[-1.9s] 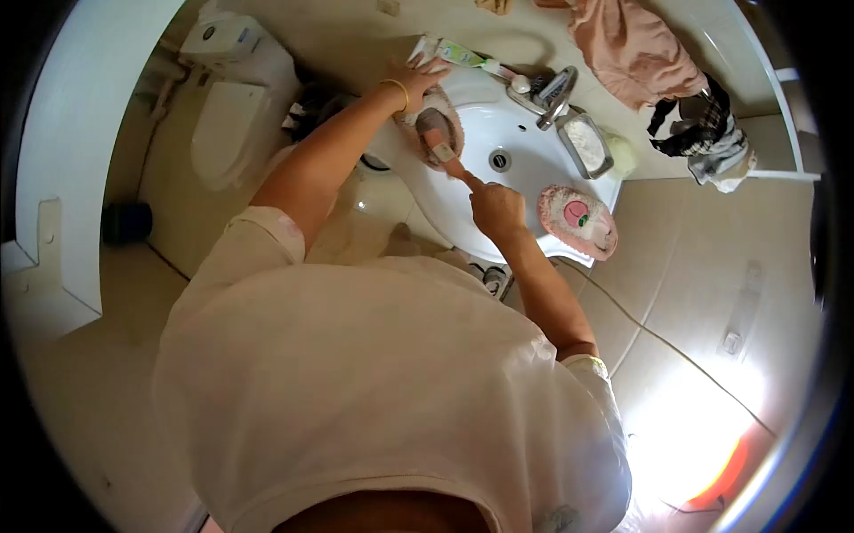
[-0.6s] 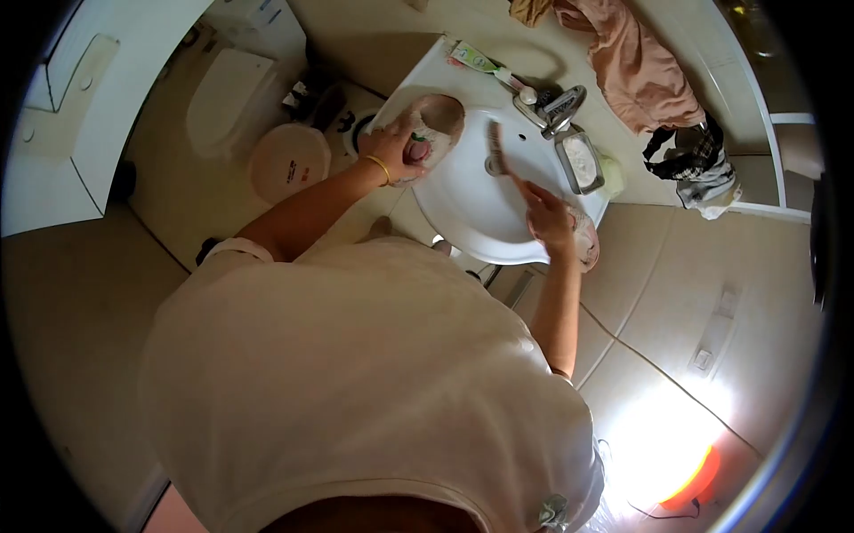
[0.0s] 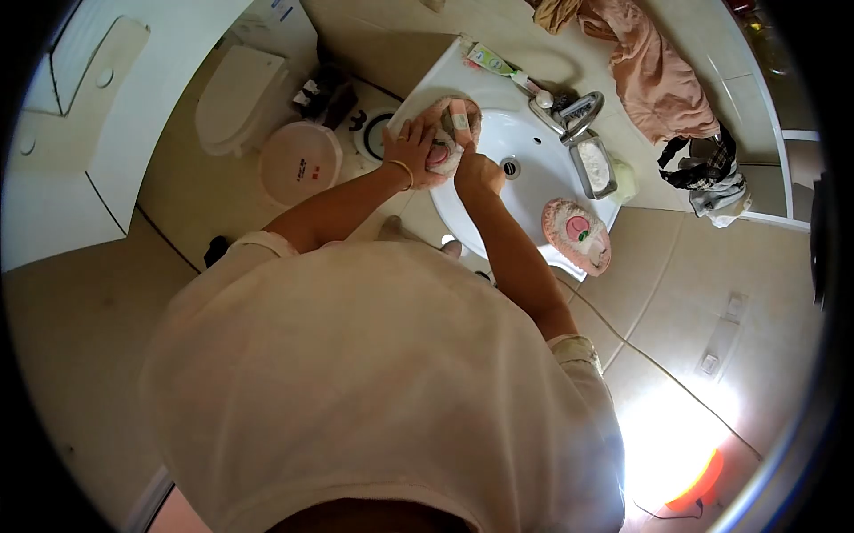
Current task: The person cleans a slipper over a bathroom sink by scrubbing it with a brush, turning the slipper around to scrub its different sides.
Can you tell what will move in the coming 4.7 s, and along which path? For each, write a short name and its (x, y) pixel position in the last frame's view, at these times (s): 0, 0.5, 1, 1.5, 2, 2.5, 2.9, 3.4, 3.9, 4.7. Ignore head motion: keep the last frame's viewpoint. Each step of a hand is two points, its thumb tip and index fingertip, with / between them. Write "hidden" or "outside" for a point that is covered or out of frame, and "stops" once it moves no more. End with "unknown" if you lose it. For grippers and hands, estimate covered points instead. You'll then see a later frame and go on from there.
pink long-handled scrub brush: (467, 141) (468, 157) (474, 124) (479, 125) (475, 152) (474, 133) (474, 151) (575, 182) (615, 187) (475, 131)
right hand: (468, 165)/(471, 153) (477, 182)/(477, 172) (471, 146)/(476, 137) (483, 153)/(483, 136) (482, 167)/(477, 152) (482, 158)/(471, 139) (481, 170)/(476, 156) (576, 203)/(580, 195) (620, 196)/(620, 198) (483, 149)/(483, 143)

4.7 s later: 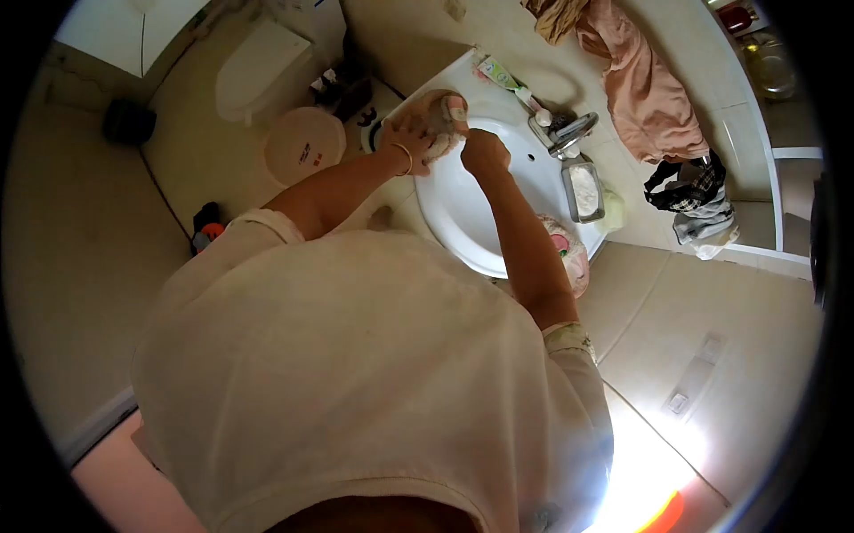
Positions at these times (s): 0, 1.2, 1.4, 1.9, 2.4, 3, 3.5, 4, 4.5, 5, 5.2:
pink long-handled scrub brush: (464, 131) (463, 129) (452, 144) (468, 128) (466, 137) (452, 133) (462, 131) (460, 156) (470, 130) (465, 151) (467, 119)
left hand: (421, 171)/(433, 136) (415, 167)/(430, 138) (411, 165)/(427, 138) (421, 155)/(446, 149) (422, 153)/(452, 144) (422, 148)/(445, 145) stops
right hand: (469, 149)/(471, 144) (469, 136)/(474, 143) (465, 147)/(467, 148) (469, 151)/(474, 137) (469, 167)/(472, 148) (458, 159)/(463, 142) (466, 140)/(470, 148) (467, 178)/(471, 166) (472, 158)/(478, 142) (471, 177)/(476, 156) (469, 152)/(475, 131)

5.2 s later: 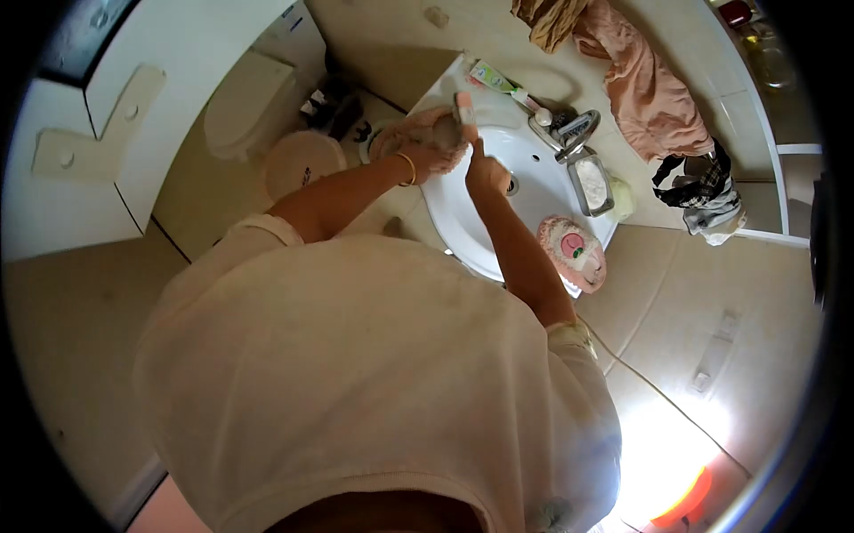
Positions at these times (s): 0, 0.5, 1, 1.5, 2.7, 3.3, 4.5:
fluffy pink and white slipper: (419, 137) (422, 133) (422, 134) (430, 143) (407, 148) (407, 145) (442, 161)
pink long-handled scrub brush: (471, 133) (467, 157) (463, 152) (472, 176) (457, 161) (444, 146) (445, 151)
left hand: (435, 172)/(449, 167) (431, 169)/(449, 167) (434, 164)/(445, 165) (444, 123)/(446, 116) (439, 103)/(441, 101) (442, 103)/(441, 101) (433, 111)/(428, 109)
right hand: (477, 167)/(480, 144) (476, 175)/(481, 170) (470, 168)/(473, 169) (484, 195)/(486, 190) (470, 184)/(471, 182) (456, 172)/(456, 161) (453, 176)/(454, 163)

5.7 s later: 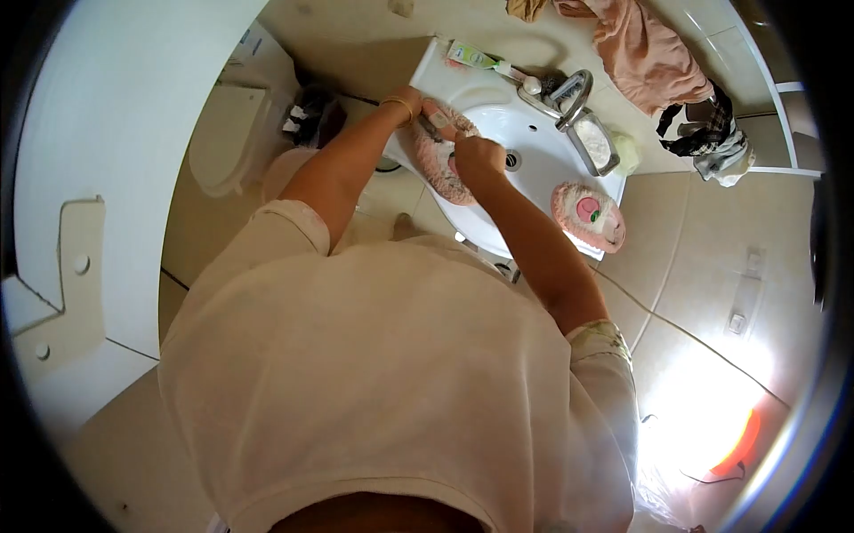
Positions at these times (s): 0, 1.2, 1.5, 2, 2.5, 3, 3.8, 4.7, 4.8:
fluffy pink and white slipper: (444, 151) (451, 152) (454, 152) (451, 149) (451, 149) (450, 149) (452, 147) (459, 138) (456, 132)
left hand: (418, 102)/(415, 104) (417, 104)/(411, 106) (420, 100)/(413, 101) (418, 99)/(411, 102) (418, 101)/(412, 104) (416, 106)/(413, 102) (419, 104)/(412, 105) (408, 128)/(398, 132) (403, 129)/(394, 134)
right hand: (462, 161)/(462, 149) (481, 160)/(477, 149) (480, 153)/(479, 148) (473, 166)/(470, 156) (471, 151)/(471, 147) (469, 160)/(462, 139) (469, 161)/(467, 147) (473, 160)/(471, 149) (460, 165)/(455, 154)

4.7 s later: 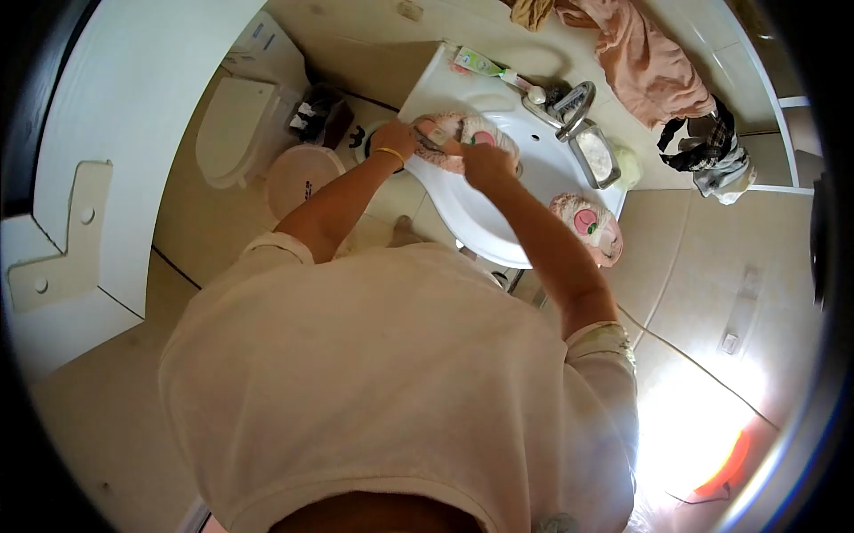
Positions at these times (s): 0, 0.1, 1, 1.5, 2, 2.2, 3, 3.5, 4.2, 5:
fluffy pink and white slipper: (460, 143) (458, 137) (464, 152) (455, 149) (440, 152) (421, 148) (425, 128) (425, 127) (427, 128) (434, 130)
pink long-handled scrub brush: (452, 147) (442, 149) (470, 145) (438, 165) (458, 157) (456, 181) (461, 207) (458, 176) (456, 165) (452, 162)
left hand: (411, 129)/(401, 133) (406, 131)/(397, 135) (418, 147)/(407, 139) (409, 158)/(398, 142) (391, 155)/(392, 125) (375, 165)/(368, 134) (424, 182)/(418, 169) (429, 178)/(417, 171) (443, 181)/(442, 174) (431, 112)/(426, 110)
right hand: (473, 164)/(472, 154) (459, 169)/(455, 158) (476, 170)/(476, 153) (460, 190)/(454, 171) (476, 184)/(476, 165) (474, 207)/(474, 190) (479, 236)/(478, 215) (475, 205)/(475, 186) (473, 186)/(474, 178) (461, 187)/(459, 164)

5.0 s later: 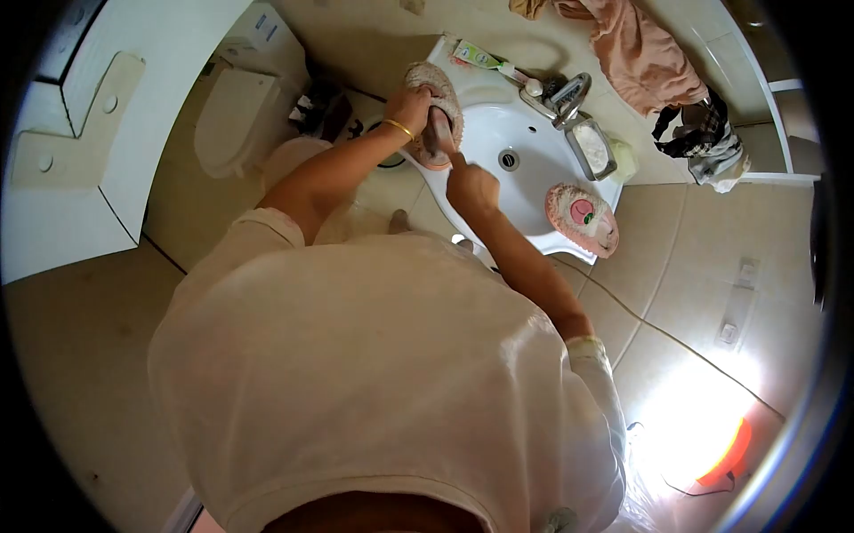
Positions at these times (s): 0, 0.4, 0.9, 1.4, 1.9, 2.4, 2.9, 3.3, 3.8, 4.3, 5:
pink long-handled scrub brush: (450, 148) (444, 141) (439, 117) (439, 136) (452, 151) (444, 129) (442, 114) (447, 119) (451, 136) (449, 148) (445, 140)
left hand: (430, 100)/(425, 99) (423, 106)/(424, 103) (422, 105)/(419, 105) (420, 98)/(417, 99) (422, 102)/(418, 100) (429, 103)/(424, 106) (430, 96)/(427, 96) (432, 97)/(429, 96) (426, 107)/(420, 95) (429, 156)/(404, 120) (432, 151)/(407, 116)
right hand: (458, 172)/(457, 150) (464, 176)/(455, 141) (449, 136)/(442, 118) (447, 162)/(441, 132) (470, 182)/(461, 149) (452, 147)/(447, 128) (452, 141)/(443, 113) (465, 151)/(456, 124) (469, 172)/(459, 145) (467, 180)/(463, 162) (460, 161)/(456, 149)

